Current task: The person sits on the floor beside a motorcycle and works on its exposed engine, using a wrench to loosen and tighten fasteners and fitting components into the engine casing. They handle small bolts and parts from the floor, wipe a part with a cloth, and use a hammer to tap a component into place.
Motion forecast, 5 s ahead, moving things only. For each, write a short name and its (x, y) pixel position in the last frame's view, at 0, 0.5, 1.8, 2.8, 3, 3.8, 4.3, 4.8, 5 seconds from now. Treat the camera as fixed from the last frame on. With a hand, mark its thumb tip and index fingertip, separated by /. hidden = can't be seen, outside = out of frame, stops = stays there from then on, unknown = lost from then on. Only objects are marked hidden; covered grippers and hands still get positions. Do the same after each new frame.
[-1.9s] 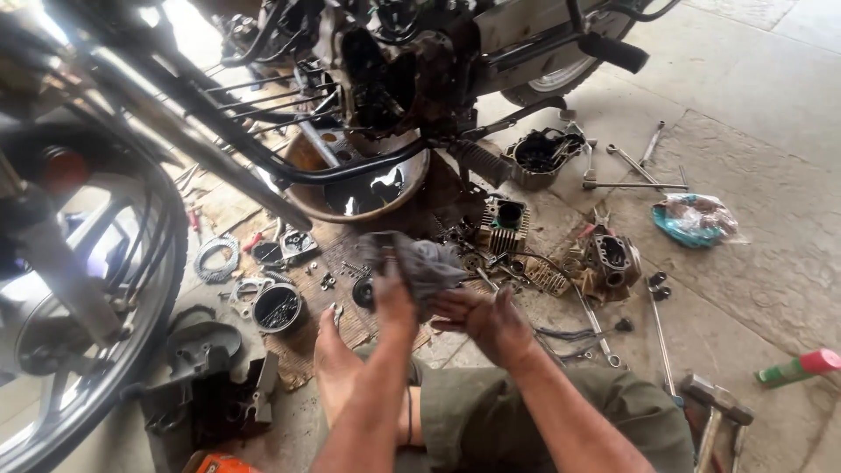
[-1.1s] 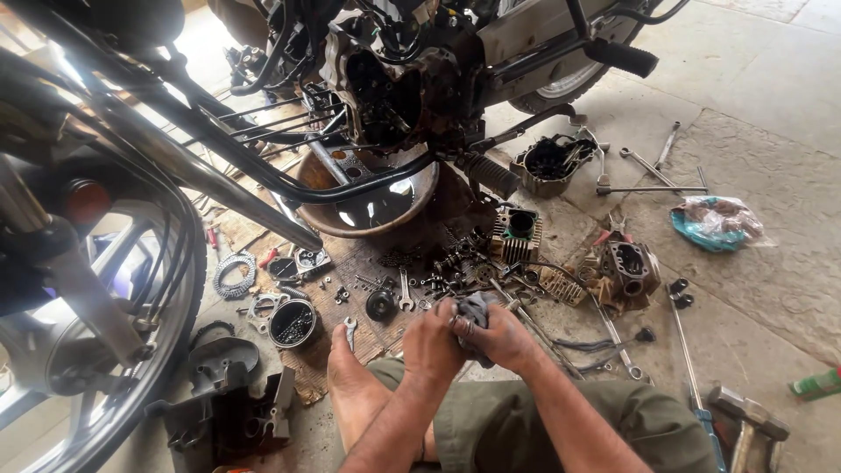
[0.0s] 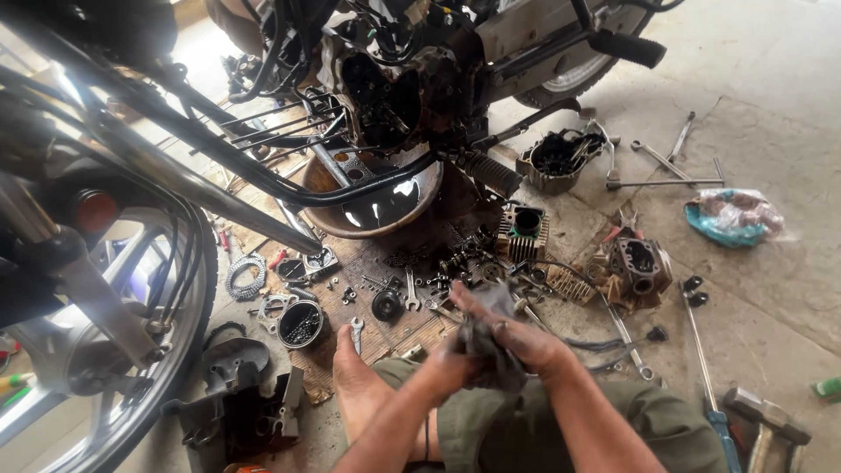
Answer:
grey cloth rag: (486, 339) (444, 319) (406, 285) (477, 328) (447, 324) (445, 325) (455, 361) stops
ball-peen hammer with dark red handle: hidden hidden hidden outside outside outside outside outside (732, 430)
small metal bolt: hidden hidden hidden hidden hidden hidden hidden (455, 321) (438, 286)
left hand: (482, 357)/(488, 344) (445, 320)/(445, 312) (471, 300)/(467, 281) (455, 319)/(446, 315) (396, 313)/(421, 302) (433, 312)/(434, 303) (457, 352)/(440, 326) (461, 323)/(445, 311) (437, 282)/(432, 278)
right hand: (494, 328)/(460, 287) (472, 320)/(470, 265) (570, 264)/(488, 245) (453, 314)/(444, 289) (436, 343)/(427, 311) (467, 334)/(463, 302) outside unknown

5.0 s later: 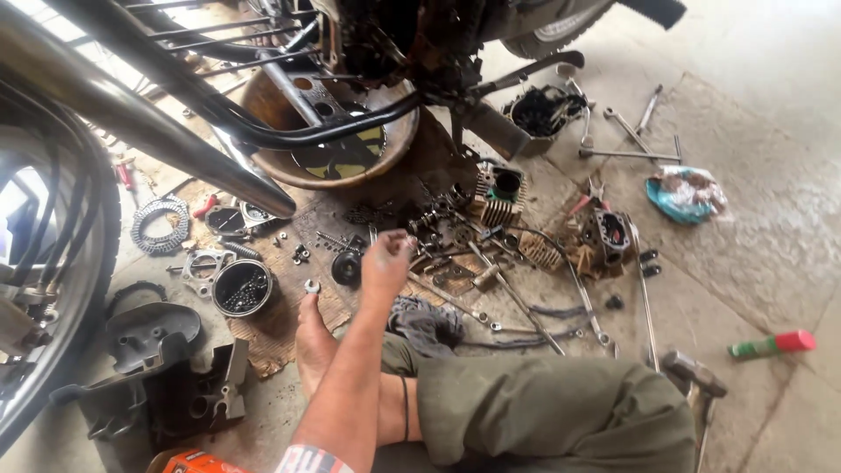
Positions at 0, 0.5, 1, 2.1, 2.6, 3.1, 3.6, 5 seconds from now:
ball-peen hammer with dark red handle: (674, 381) (650, 247) (461, 125) outside (412, 81) (708, 325) hidden hidden
small metal bolt: (410, 244) (373, 91) (353, 75) (357, 81) (370, 90) (393, 125) (383, 130) (418, 193)
left hand: (410, 240)/(403, 235) (368, 88)/(390, 95) (349, 75)/(362, 73) (355, 75)/(367, 73) (355, 91)/(362, 87) (376, 116)/(389, 117) (383, 124)/(387, 129) (414, 192)/(410, 192)

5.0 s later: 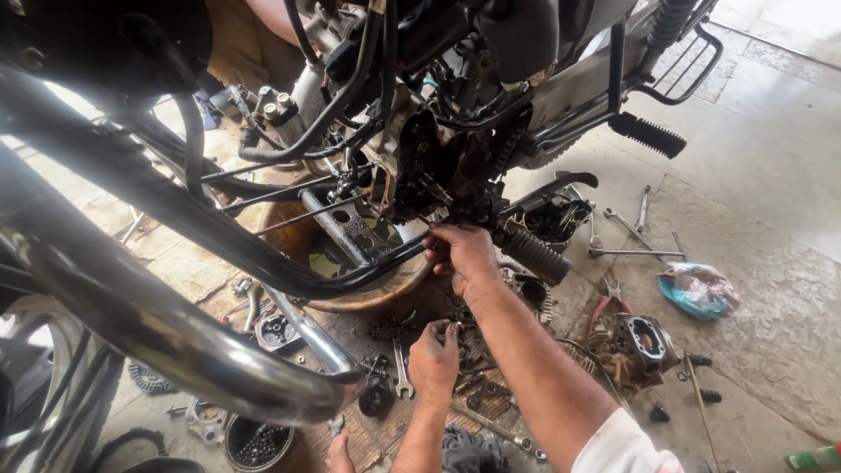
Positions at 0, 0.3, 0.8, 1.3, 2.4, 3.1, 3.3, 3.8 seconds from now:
right hand: (436, 227)/(431, 232) (430, 228)/(426, 234) (433, 234)/(441, 225) (430, 240)/(440, 233) (445, 241)/(450, 232) (432, 241)/(428, 237) (439, 241)/(440, 224) (427, 237)/(444, 247)

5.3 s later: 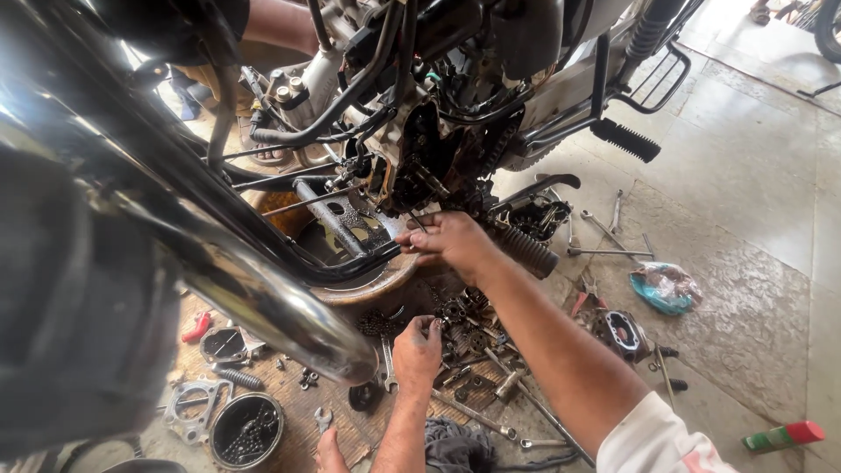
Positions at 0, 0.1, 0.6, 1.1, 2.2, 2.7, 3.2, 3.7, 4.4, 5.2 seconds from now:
right hand: (418, 233)/(409, 231) (423, 236)/(418, 227) (420, 231)/(427, 235) (417, 228)/(406, 232) (428, 214)/(406, 224) (425, 233)/(427, 216) (411, 227)/(418, 245) (431, 239)/(425, 220) (415, 233)/(415, 220) (416, 235)/(416, 212)

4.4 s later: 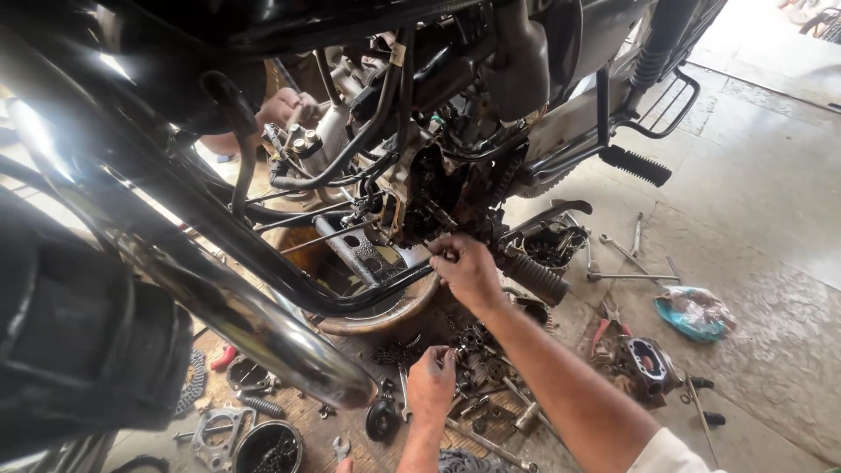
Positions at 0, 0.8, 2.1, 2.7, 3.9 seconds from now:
dark metal engine part with thin shaft: (431, 248) (436, 252) (414, 231) (431, 242) (446, 261)
right hand: (430, 263)/(430, 250) (430, 264)/(430, 243) (412, 229)/(409, 235) (428, 236)/(418, 236) (460, 255)/(457, 270)

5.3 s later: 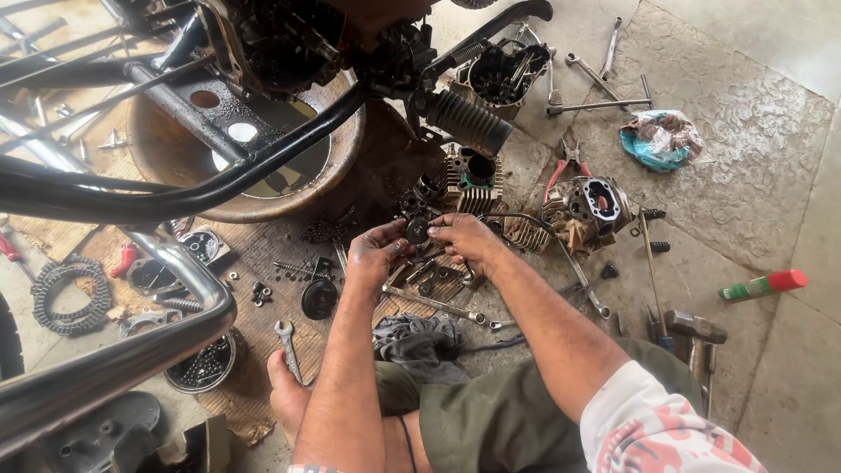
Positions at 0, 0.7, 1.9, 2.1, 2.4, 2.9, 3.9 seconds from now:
grey cloth rag: (418, 343) (418, 343) (418, 343) (434, 339) (414, 328) (430, 313) (424, 354)
small metal bolt: (398, 239) (381, 237) hidden hidden hidden hidden hidden
dark metal engine part with thin shaft: (419, 231) (445, 220) hidden hidden hidden hidden hidden
left hand: (404, 240)/(403, 221) (382, 239)/(379, 230) (421, 316)/(404, 304) (415, 328)/(409, 314) (412, 286)/(408, 283) (394, 305)/(386, 290) (427, 288)/(415, 286)
right hand: (430, 233)/(429, 231) (453, 237)/(454, 242) (459, 263)/(459, 264) (459, 271)/(459, 269) (427, 311)/(426, 295) (630, 268)/(630, 247) (743, 335)/(747, 331)

